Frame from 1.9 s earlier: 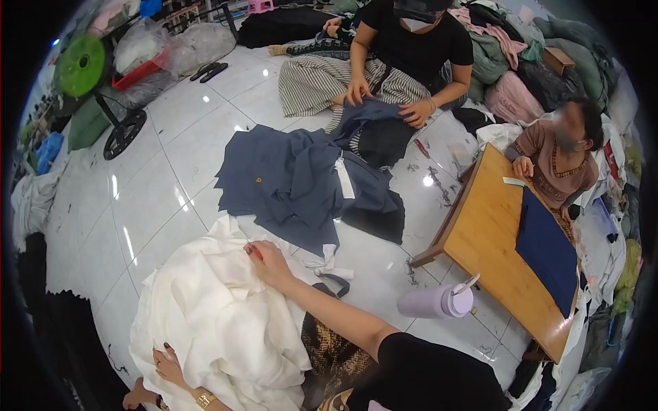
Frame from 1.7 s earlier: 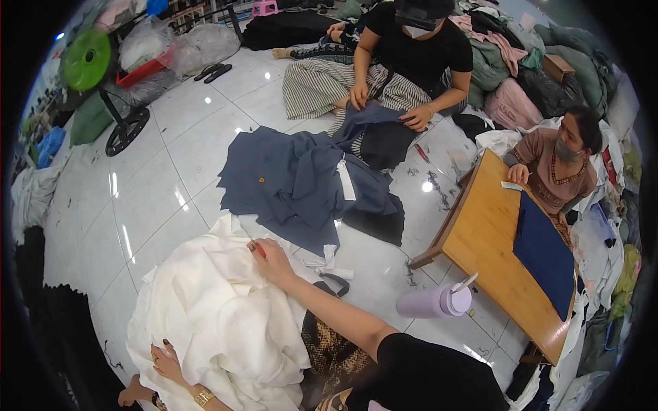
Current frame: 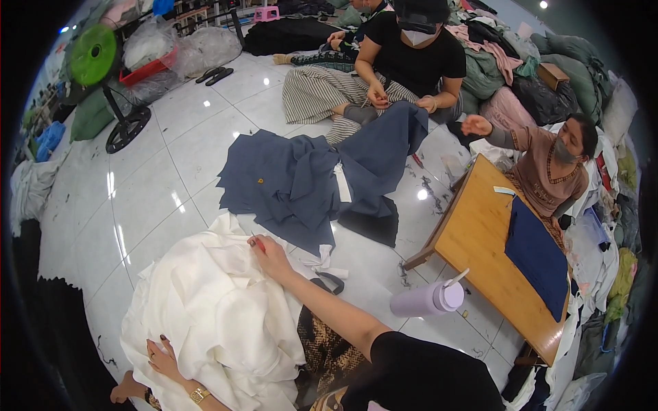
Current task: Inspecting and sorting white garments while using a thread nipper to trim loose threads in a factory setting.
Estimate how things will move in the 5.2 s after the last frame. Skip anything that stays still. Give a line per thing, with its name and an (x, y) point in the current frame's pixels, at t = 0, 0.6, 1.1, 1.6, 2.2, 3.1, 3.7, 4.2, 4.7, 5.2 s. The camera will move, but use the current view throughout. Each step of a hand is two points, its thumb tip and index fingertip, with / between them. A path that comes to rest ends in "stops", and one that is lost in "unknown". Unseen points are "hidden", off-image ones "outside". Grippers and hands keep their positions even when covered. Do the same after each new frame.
red thread nipper: (260, 246) (259, 246) (257, 247) (256, 247) (253, 248) (255, 246) (343, 220) (318, 215) (337, 240) (332, 241)
left hand: (164, 339)/(149, 342) (163, 337)/(146, 338) (159, 344)/(143, 342) (157, 346)/(144, 341) (154, 345)/(142, 339) (153, 340)/(150, 339) outside outside outside outside
right hand: (254, 243)/(254, 241) (254, 246)/(254, 241) (252, 246)/(253, 242) (251, 246)/(252, 242) (250, 248)/(251, 245) (251, 248)/(251, 244) (337, 214)/(337, 210) (317, 216)/(322, 201) (334, 233)/(334, 227) (328, 239)/(329, 230)

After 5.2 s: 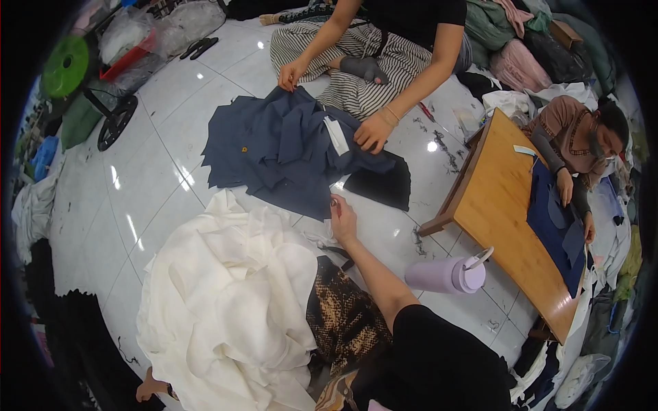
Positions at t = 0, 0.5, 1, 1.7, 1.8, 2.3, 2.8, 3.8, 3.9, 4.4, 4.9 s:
red thread nipper: (337, 208) (338, 207) (338, 207) (338, 209) (337, 208) (337, 209) (333, 229) (312, 250) (315, 250) (326, 257) (328, 261)
left hand: outside outside outside outside outside outside outside (350, 334)/(338, 316) (350, 333)/(334, 314) (350, 341)/(346, 329) (349, 340)/(346, 331)
right hand: (333, 206)/(333, 196) (334, 206)/(334, 196) (334, 206)/(334, 197) (332, 207)/(333, 197) (332, 207)/(333, 197) (332, 207)/(333, 197) (323, 229)/(317, 222) (307, 252)/(301, 240) (309, 252)/(304, 241) (320, 258)/(314, 241) (324, 264)/(319, 244)

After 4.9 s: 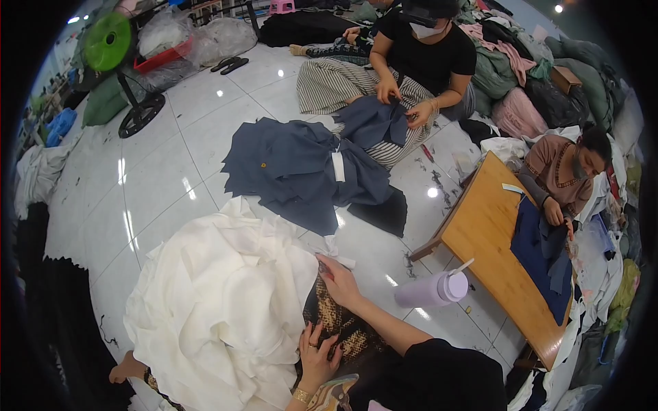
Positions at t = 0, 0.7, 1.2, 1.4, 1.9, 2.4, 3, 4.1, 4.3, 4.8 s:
red thread nipper: (326, 271) (325, 271) (324, 271) (324, 271) (325, 272) (325, 271) (325, 270) (388, 145) stops
right hand: (322, 274)/(320, 255) (320, 274)/(318, 255) (321, 274)/(318, 255) (321, 274)/(318, 255) (321, 273)/(318, 255) (321, 273)/(318, 255) (322, 273)/(319, 255) (389, 147)/(393, 130) (387, 148)/(392, 131) (388, 151)/(396, 135)

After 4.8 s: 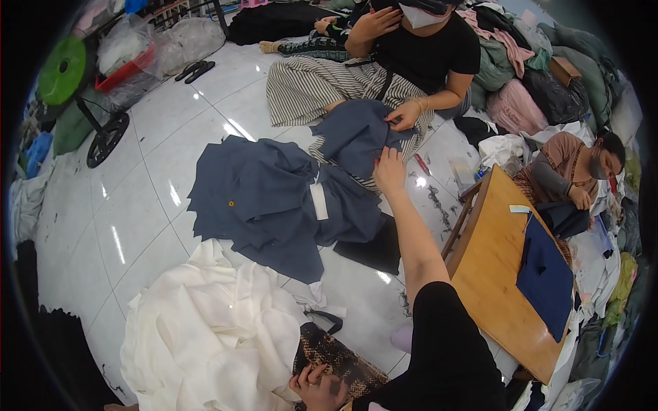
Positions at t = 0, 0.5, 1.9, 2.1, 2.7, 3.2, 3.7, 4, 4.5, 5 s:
red thread nipper: (376, 163) (375, 163) (388, 139) (368, 146) (292, 281) (283, 277) (276, 272) (293, 306) (292, 356) (363, 382)
white fabric garment piece: hidden hidden hidden hidden hidden hidden hidden (215, 362) (220, 373) (235, 390)
left hand: (344, 381)/(332, 381) (343, 382)/(331, 376) (342, 377)/(333, 372) (345, 378)/(333, 372) (341, 380)/(334, 381) (339, 377)/(331, 366) (344, 378)/(333, 364) outside outside outside
right hand: (377, 167)/(386, 148) (375, 168)/(381, 146) (382, 130)/(381, 124) (364, 144)/(364, 138) (282, 272)/(275, 268) (271, 276)/(266, 275) (269, 268)/(264, 268) (274, 304)/(272, 302) (271, 351)/(268, 350) (318, 368)/(318, 362)

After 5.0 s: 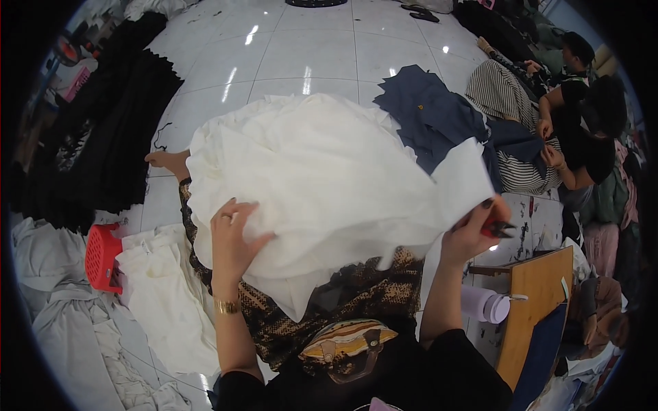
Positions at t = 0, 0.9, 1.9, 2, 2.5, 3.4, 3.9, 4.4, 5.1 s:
red thread nipper: (499, 229) (452, 204) (380, 214) (370, 209) (269, 94) (387, 67) (530, 55) (429, 195) hidden
white fabric garment piece: (344, 200) (299, 200) (281, 216) (279, 215) (256, 190) (228, 140) (214, 81) (259, 203) (191, 359)
left hand: (247, 218)/(243, 207) (166, 257)/(164, 260) (217, 229)/(206, 218) (217, 219)/(198, 210) (211, 188)/(221, 177) (116, 180)/(117, 170) (78, 172)/(73, 140) (248, 275)/(234, 258) (170, 378)/(153, 366)
right hand: (486, 197)/(487, 195) (449, 197)/(446, 192) (360, 207)/(358, 198) (348, 202)/(349, 190) (256, 98)/(248, 79) (364, 63)/(364, 65) (478, 39)/(481, 22) (414, 195)/(415, 183) (505, 53)/(455, 31)

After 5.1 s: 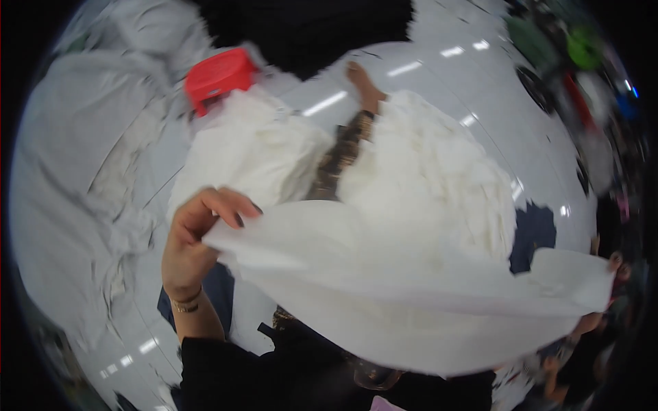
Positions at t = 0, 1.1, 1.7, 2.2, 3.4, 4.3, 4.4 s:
red thread nipper: hidden (337, 159) (502, 276) (621, 299) (501, 315) (497, 267) (500, 269)
white fabric garment piece: (401, 298) (279, 169) (396, 205) stops
white fabric garment piece: hidden (455, 176) (486, 216) (551, 206) (439, 257) (432, 258) (437, 259)
left hand: (223, 250)/(233, 229) (244, 276)/(230, 279) (479, 186)/(487, 169) (537, 99)/(542, 90) (409, 219)/(414, 212) (446, 218)/(447, 212) (448, 232)/(452, 224)
right hand: (615, 282)/(613, 251) (321, 168)/(328, 153) (500, 260)/(500, 262) (625, 275)/(626, 277) (491, 309)/(490, 310) (489, 256)/(487, 262) (494, 256)/(492, 259)

